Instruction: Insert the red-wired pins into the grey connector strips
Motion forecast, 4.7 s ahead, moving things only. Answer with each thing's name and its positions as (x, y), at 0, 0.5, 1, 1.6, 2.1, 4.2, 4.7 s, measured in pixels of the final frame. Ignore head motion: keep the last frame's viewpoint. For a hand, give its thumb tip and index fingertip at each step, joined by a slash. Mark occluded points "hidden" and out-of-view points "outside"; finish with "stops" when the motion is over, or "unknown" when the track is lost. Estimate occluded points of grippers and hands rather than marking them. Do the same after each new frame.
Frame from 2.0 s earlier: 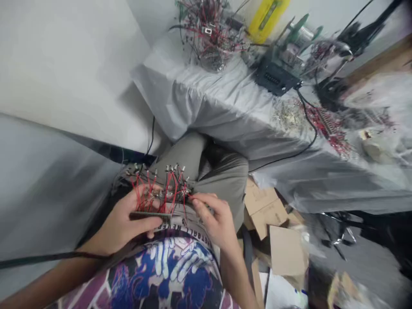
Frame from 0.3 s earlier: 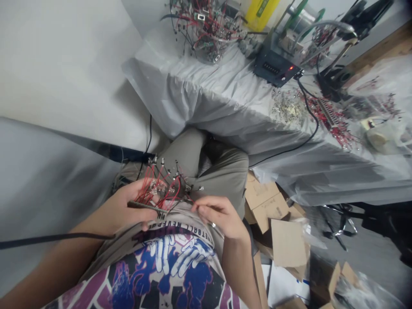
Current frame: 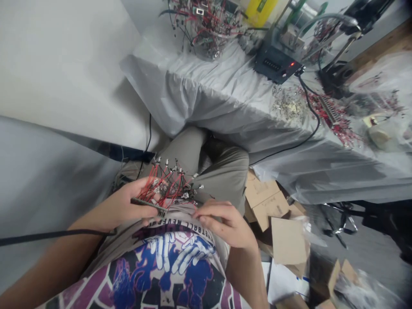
grey connector strip with red wires: (149, 203) (153, 207) (143, 209) (137, 203) (126, 194) hidden (126, 189)
red-wired pin: (192, 212) (188, 195) (196, 188) (191, 179) (184, 187) (190, 192) (203, 182)
left hand: (160, 211)/(164, 187) (165, 215)/(171, 189) (155, 217)/(165, 188) (146, 211)/(147, 180) (132, 200)/(135, 169) unknown
right hand: (200, 219)/(191, 220) (181, 203)/(180, 189) (199, 189)/(195, 188) (200, 181)/(195, 181) (189, 182)/(186, 184) (197, 196)/(194, 196) (208, 187)/(202, 190)

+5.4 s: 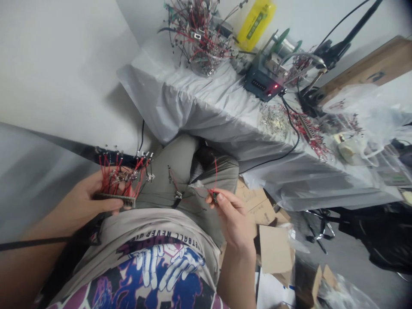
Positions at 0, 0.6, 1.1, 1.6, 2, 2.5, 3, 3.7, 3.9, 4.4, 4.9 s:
grey connector strip with red wires: (117, 197) (113, 195) (115, 193) (115, 193) (116, 191) (122, 198) (123, 199) (123, 202) (125, 202) (129, 200) (123, 194)
red-wired pin: (213, 190) (180, 200) (182, 203) (182, 207) (179, 205) (162, 205) (163, 204) (162, 206) (161, 207) (160, 206) (158, 203)
left hand: (128, 200)/(127, 175) (126, 198)/(125, 174) (126, 196)/(125, 174) (127, 195)/(125, 173) (128, 194)/(126, 172) (134, 201)/(136, 179) (133, 203)/(137, 181) (134, 207)/(138, 184) (134, 208)/(138, 185) (138, 205)/(142, 182) (134, 197)/(135, 178)
right hand: (217, 194)/(211, 191) (182, 206)/(177, 191) (190, 203)/(188, 192) (189, 208)/(186, 196) (187, 207)/(182, 199) (172, 207)/(163, 207) (179, 208)/(171, 207) (176, 210)/(169, 210) (174, 211)/(166, 210) (169, 211)/(161, 209) (167, 208)/(163, 209)

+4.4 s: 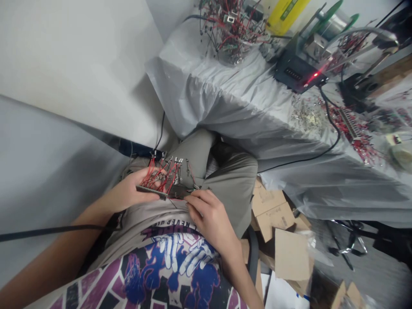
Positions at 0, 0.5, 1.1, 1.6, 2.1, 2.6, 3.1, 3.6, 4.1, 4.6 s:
grey connector strip with red wires: (152, 190) (147, 183) (153, 189) stops
red-wired pin: (180, 198) (177, 195) (173, 191) (173, 193) (174, 194) (175, 195) (177, 194) (178, 193) (177, 193) (176, 195)
right hand: (189, 204)/(181, 201) (185, 200)/(182, 201) (174, 191)/(175, 196) (178, 195)/(176, 199) (181, 194)/(174, 197) (182, 195)/(175, 197) (183, 194)/(177, 195) (185, 195)/(179, 198) (186, 198)/(178, 196) (182, 198)/(177, 200)

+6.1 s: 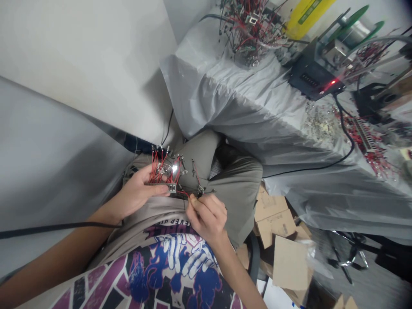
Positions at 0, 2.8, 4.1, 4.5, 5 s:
grey connector strip with red wires: (162, 184) (170, 182) (171, 167) (171, 169) (178, 181)
red-wired pin: (187, 196) (353, 186) (216, 182) (232, 178) (213, 193)
left hand: (172, 187)/(169, 170) (180, 189)/(174, 171) (180, 171)/(174, 161) (181, 171)/(174, 163) (188, 185)/(184, 170)
right hand: (191, 200)/(188, 203) (354, 195)/(337, 188) (219, 186)/(212, 190) (235, 185)/(227, 187) (219, 195)/(215, 188)

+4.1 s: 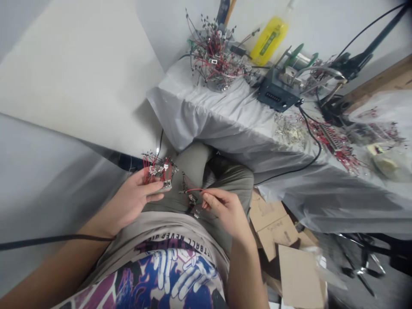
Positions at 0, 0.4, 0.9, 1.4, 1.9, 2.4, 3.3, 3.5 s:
grey connector strip with red wires: (159, 180) (159, 182) (167, 193) (164, 190) stops
red-wired pin: (201, 191) (217, 185) (202, 202) hidden hidden hidden hidden hidden
left hand: (167, 183)/(162, 175) (168, 183)/(162, 176) (176, 196)/(173, 183) (174, 193)/(169, 182) (171, 192)/(167, 182) stops
right hand: (203, 194)/(199, 199) (219, 192)/(213, 195) (208, 204)/(204, 197) (214, 216)/(212, 221) (228, 209)/(217, 215) (225, 212)/(214, 214) (216, 219)/(207, 217) (212, 222)/(206, 216)

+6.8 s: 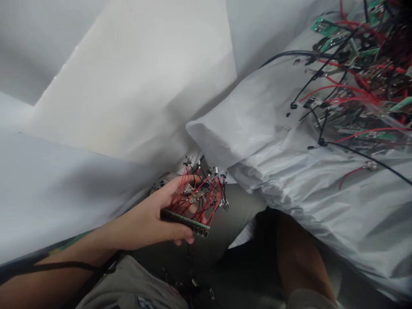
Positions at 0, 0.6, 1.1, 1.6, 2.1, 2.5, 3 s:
grey connector strip with red wires: (185, 221) (182, 241) outside outside outside outside outside
left hand: (197, 234)/(197, 181) (190, 258)/(194, 207) outside outside outside outside outside

